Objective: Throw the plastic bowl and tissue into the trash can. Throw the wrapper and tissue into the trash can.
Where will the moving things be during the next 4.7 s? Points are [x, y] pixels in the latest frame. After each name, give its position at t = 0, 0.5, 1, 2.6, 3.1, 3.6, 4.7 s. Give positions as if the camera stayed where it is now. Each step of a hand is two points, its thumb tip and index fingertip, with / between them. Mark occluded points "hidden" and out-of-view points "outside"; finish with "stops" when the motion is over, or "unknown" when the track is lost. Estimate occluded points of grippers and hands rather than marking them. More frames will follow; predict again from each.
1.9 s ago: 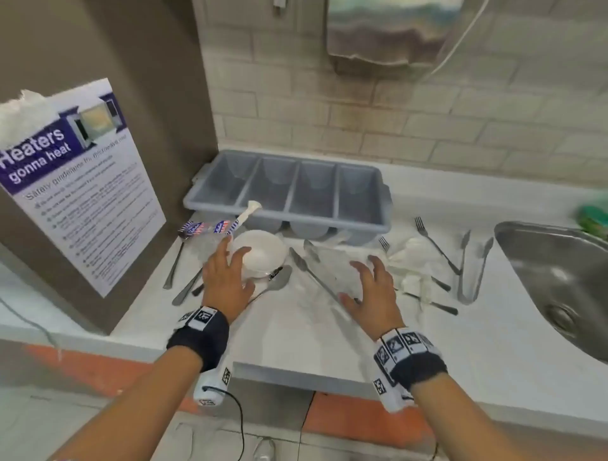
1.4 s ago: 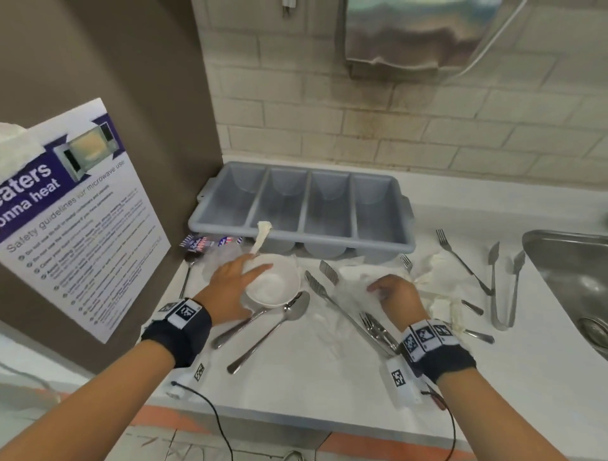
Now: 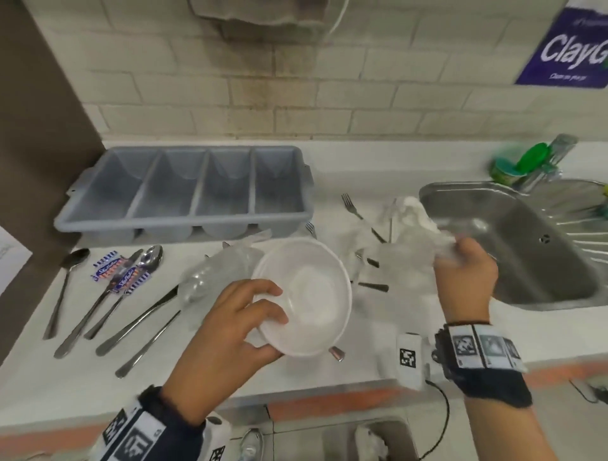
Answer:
white plastic bowl: [301, 297] outside outside hidden hidden hidden hidden
crumpled white tissue: [414, 238] outside outside [403, 459] hidden hidden hidden
clear plastic wrapper: hidden hidden hidden hidden [253, 243] [253, 243] [192, 215]
left hand: [290, 351]/[288, 329] outside outside [288, 447]/[282, 452] unknown

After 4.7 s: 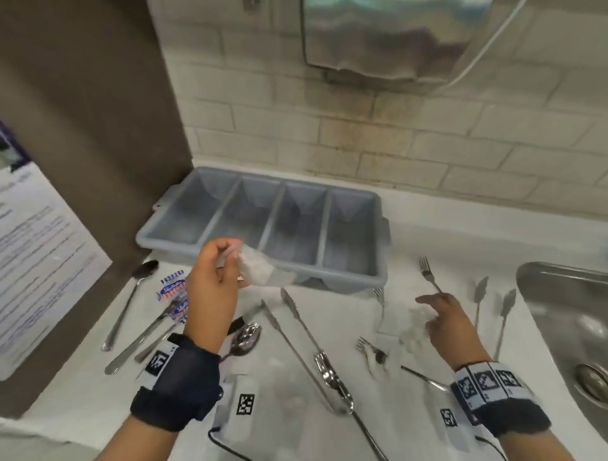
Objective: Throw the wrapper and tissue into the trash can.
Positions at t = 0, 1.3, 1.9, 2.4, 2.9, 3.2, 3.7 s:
thin white tissue: [404, 328] [421, 335] [391, 351] [401, 377] outside outside outside
blue striped snack wrapper: [174, 293] [174, 293] [183, 295] [177, 282] [270, 296] outside outside
clear plastic wrapper: [258, 266] [283, 374] [187, 305] [178, 295] [263, 336] outside outside
left hand: [235, 248]/[244, 247] [280, 383]/[288, 386] [181, 306]/[171, 309] [159, 298]/[158, 307] [261, 336]/[267, 341] outside outside
right hand: [440, 324]/[417, 305] [438, 347]/[433, 335] [389, 352]/[378, 351] [406, 377]/[384, 371] outside outside outside

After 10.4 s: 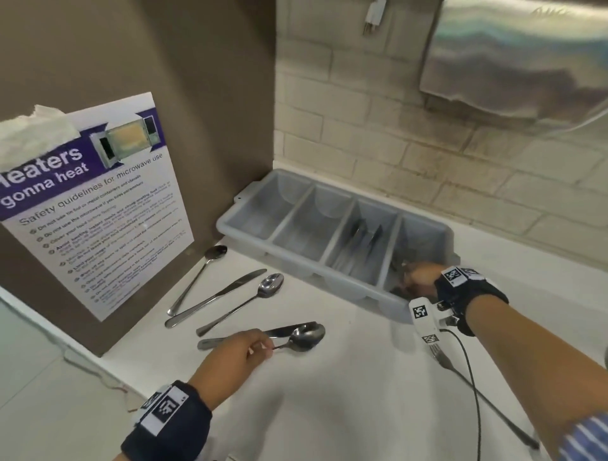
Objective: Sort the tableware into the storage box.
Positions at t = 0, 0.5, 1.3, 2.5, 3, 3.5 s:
metal fork: [480, 394] [474, 388] [467, 379] [416, 293] [416, 283] hidden
metal spoon: [280, 345] [316, 212] [316, 234] stops
metal table knife: [257, 336] [257, 336] [257, 336] [264, 193] [279, 217] [276, 219]
left hand: [269, 349]/[274, 352] [304, 227]/[315, 217] [289, 302]/[300, 305] [257, 208]/[259, 203] [273, 220]/[276, 219] unknown
right hand: [399, 289]/[402, 287] [413, 331]/[406, 316] [466, 393]/[460, 374] [416, 310]/[413, 308] [416, 310]/[417, 289] unknown

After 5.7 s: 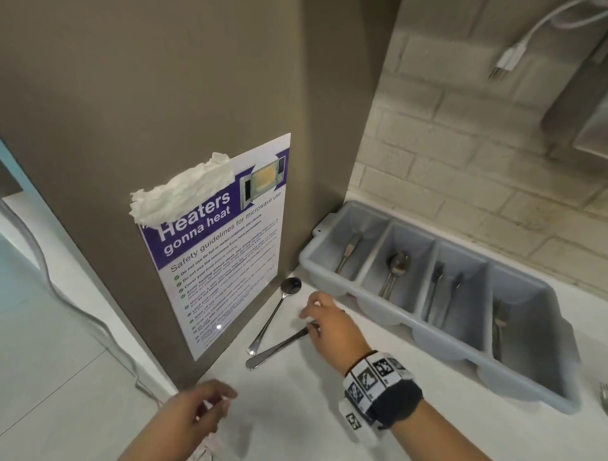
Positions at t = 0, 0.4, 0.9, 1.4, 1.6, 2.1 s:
small metal spoon: [274, 315] [280, 298] [287, 322] [279, 308] [289, 297] [395, 254]
metal table knife: hidden [308, 353] [380, 335] [352, 242] [349, 254] [355, 252]

